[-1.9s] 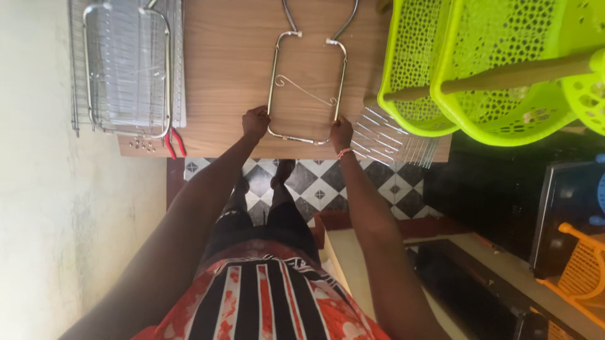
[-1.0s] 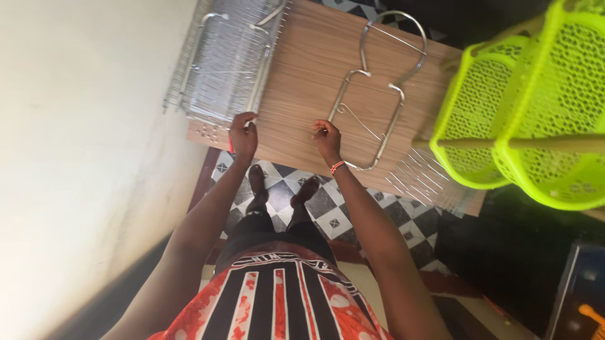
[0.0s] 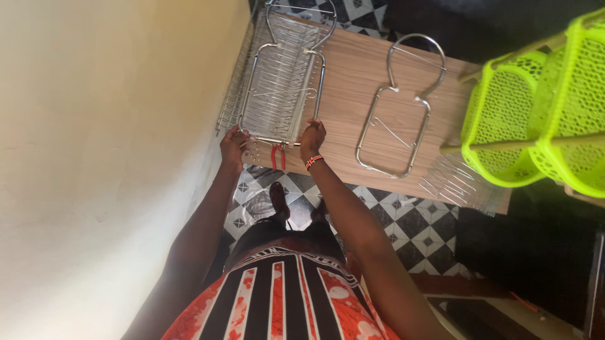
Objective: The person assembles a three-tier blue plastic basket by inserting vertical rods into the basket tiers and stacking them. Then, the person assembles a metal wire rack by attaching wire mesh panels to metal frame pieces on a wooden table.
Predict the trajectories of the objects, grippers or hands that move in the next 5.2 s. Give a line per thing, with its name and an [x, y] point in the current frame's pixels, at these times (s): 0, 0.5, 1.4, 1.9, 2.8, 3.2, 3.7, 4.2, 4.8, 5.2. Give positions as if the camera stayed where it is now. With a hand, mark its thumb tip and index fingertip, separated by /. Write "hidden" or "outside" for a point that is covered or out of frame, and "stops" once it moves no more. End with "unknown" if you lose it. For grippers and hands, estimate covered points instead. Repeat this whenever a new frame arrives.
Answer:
chrome tubular side frame: [401, 109] [401, 109] [415, 116] stops
chrome tubular side frame: [288, 70] [358, 85] [352, 99] stops
wire dish rack shelf: [279, 80] [279, 80] [279, 80] [279, 80] [279, 80] [276, 79] [275, 73] [295, 67] [369, 87] [419, 108]
left hand: [245, 133]/[239, 126] [310, 125]/[313, 129] [317, 128]/[318, 133] [318, 140]/[318, 122] [229, 131]/[226, 119] [235, 134]/[232, 121] [236, 129]/[225, 117] [250, 129]/[254, 119] [341, 121]/[354, 115] [446, 93]/[446, 94]
right hand: [320, 115]/[309, 117] [382, 145]/[370, 149] [395, 177]/[397, 174] [402, 182]/[397, 174] [298, 139]/[298, 129] [281, 142]/[288, 134] [293, 129]/[294, 125] [323, 131]/[324, 127] [394, 154]/[395, 153] [499, 171]/[469, 159]

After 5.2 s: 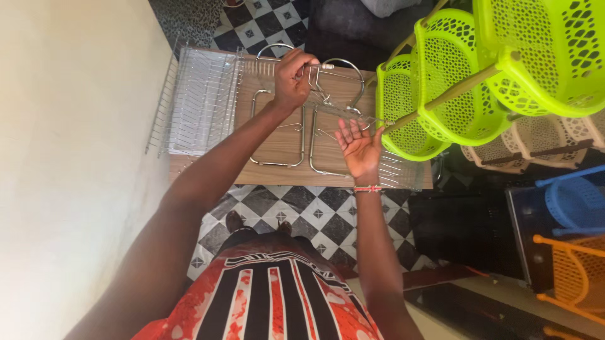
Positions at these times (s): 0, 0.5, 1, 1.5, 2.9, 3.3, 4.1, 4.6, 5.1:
chrome tubular side frame: [279, 108] [279, 108] [279, 108] [279, 108] [279, 108] [279, 108] [281, 109] [279, 90] [256, 6]
wire dish rack shelf: [317, 94] [325, 130] [306, 119] [301, 130] [301, 155] [313, 161] [330, 175] [336, 171] [333, 156]
left hand: [313, 64]/[313, 64] [323, 144]/[330, 131] [206, 167]/[209, 163] [188, 170]/[188, 168] [182, 160]/[181, 159] [233, 171]/[236, 177] [260, 124]/[254, 127] [265, 107]/[269, 120] [232, 42]/[237, 69]
right hand: [383, 127]/[360, 124] [358, 148]/[358, 138] [327, 170]/[334, 150] [312, 182]/[319, 160] [306, 203]/[313, 183] [317, 205]/[325, 187] [352, 216]/[355, 196] [366, 212]/[366, 192] [382, 200]/[377, 179]

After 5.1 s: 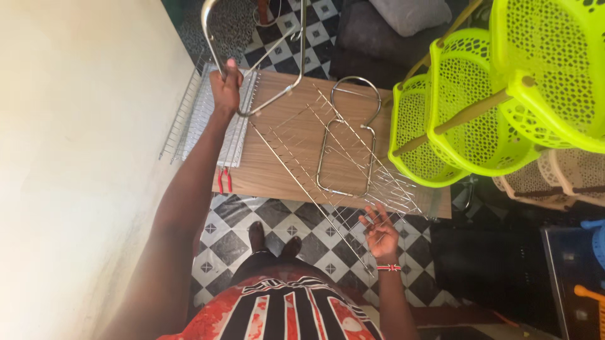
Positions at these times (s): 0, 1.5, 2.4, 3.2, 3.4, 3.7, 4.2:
chrome tubular side frame: [257, 28] outside outside outside outside [169, 52] [227, 67]
wire dish rack shelf: [336, 175] [325, 119] [337, 118] [341, 119] [326, 122] [301, 130] [285, 140]
left hand: [230, 61]/[236, 86] outside/[199, 16] outside [225, 31]/[243, 21] [202, 43]/[216, 37] [186, 104]/[195, 91] [220, 138]/[223, 122]
right hand: [379, 226]/[377, 203] [373, 174]/[371, 150] [399, 171]/[404, 138] [427, 162]/[420, 153] [418, 152]/[421, 150] [374, 150]/[376, 141] [341, 154]/[345, 142]

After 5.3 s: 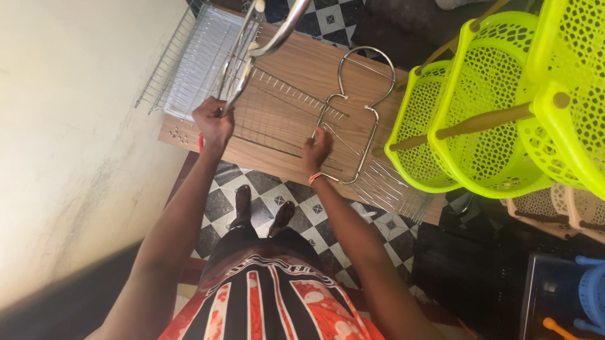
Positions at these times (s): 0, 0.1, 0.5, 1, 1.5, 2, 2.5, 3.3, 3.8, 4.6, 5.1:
chrome tubular side frame: [248, 47] [249, 46] [254, 47] [245, 41] [222, 6] [259, 23] [262, 6] outside outside outside outside
wire dish rack shelf: [284, 118] [285, 121] [285, 126] [274, 127] [249, 105] [239, 90] [236, 88] [270, 90] [273, 89] stops
left hand: [226, 105]/[228, 108] [231, 104]/[230, 109] [240, 112]/[239, 114] [240, 116]/[239, 112] [241, 77]/[238, 68] [278, 95]/[270, 86] [280, 84]/[274, 76] [261, 79]/[256, 84] [279, 54]/[286, 56] [284, 14]/[297, 9] [289, 23]/[302, 15]
right hand: [312, 138]/[316, 127] [282, 144]/[287, 132] [227, 150]/[239, 133] [219, 145]/[235, 134] [210, 110]/[214, 101] [233, 116]/[230, 108] [234, 112]/[226, 108] [286, 84]/[273, 88] [308, 77]/[291, 86] [311, 74]/[315, 62] [364, 79]/[368, 70]

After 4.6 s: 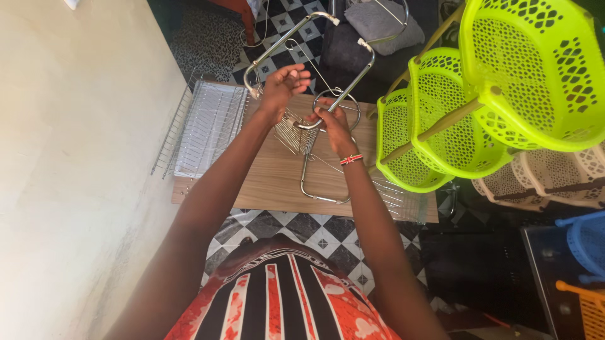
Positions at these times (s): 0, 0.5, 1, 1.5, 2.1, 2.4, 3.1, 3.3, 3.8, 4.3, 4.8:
chrome tubular side frame: [326, 53] [328, 52] [329, 50] [330, 50] [330, 48] [333, 42] [331, 46] [332, 44] [333, 41] stops
left hand: [296, 71]/[303, 66] [297, 77]/[306, 70] [309, 79]/[314, 56] [306, 78]/[313, 68] [331, 125]/[316, 119] [328, 125]/[319, 115] [327, 120]/[336, 101] [327, 119]/[337, 99] [330, 117]/[339, 96] [330, 116]/[340, 98] [330, 114]/[337, 102]
right hand: [318, 110]/[318, 102] [361, 104]/[361, 99] [318, 72]/[302, 69] [366, 95]/[366, 82] [344, 87]/[336, 99] [344, 85]/[336, 98] [346, 101]/[339, 102] [351, 112]/[349, 111] [353, 106]/[349, 102] [341, 106]/[339, 100] [337, 103]/[337, 99]

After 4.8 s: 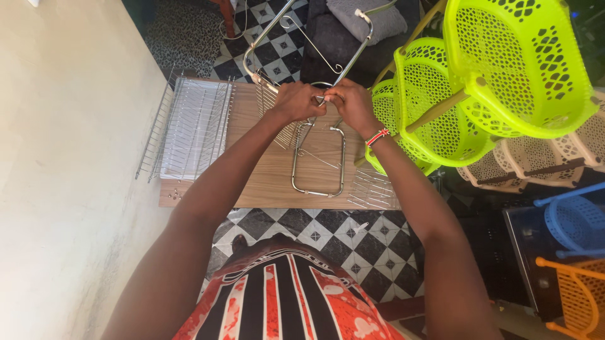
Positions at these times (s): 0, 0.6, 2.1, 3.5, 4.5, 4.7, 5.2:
chrome tubular side frame: [321, 32] [322, 33] [321, 36] [324, 35] [319, 36] [317, 40] [295, 46]
left hand: [320, 110]/[326, 98] [320, 111]/[317, 108] [321, 112]/[318, 107] [322, 111]/[316, 109] [314, 93]/[314, 81] [253, 51]/[241, 32] [233, 60]/[243, 71]
right hand: [327, 98]/[326, 94] [328, 96]/[330, 96] [327, 101]/[326, 88] [334, 94]/[332, 95] [328, 92]/[328, 86] [326, 91]/[327, 84] [325, 91]/[324, 82]

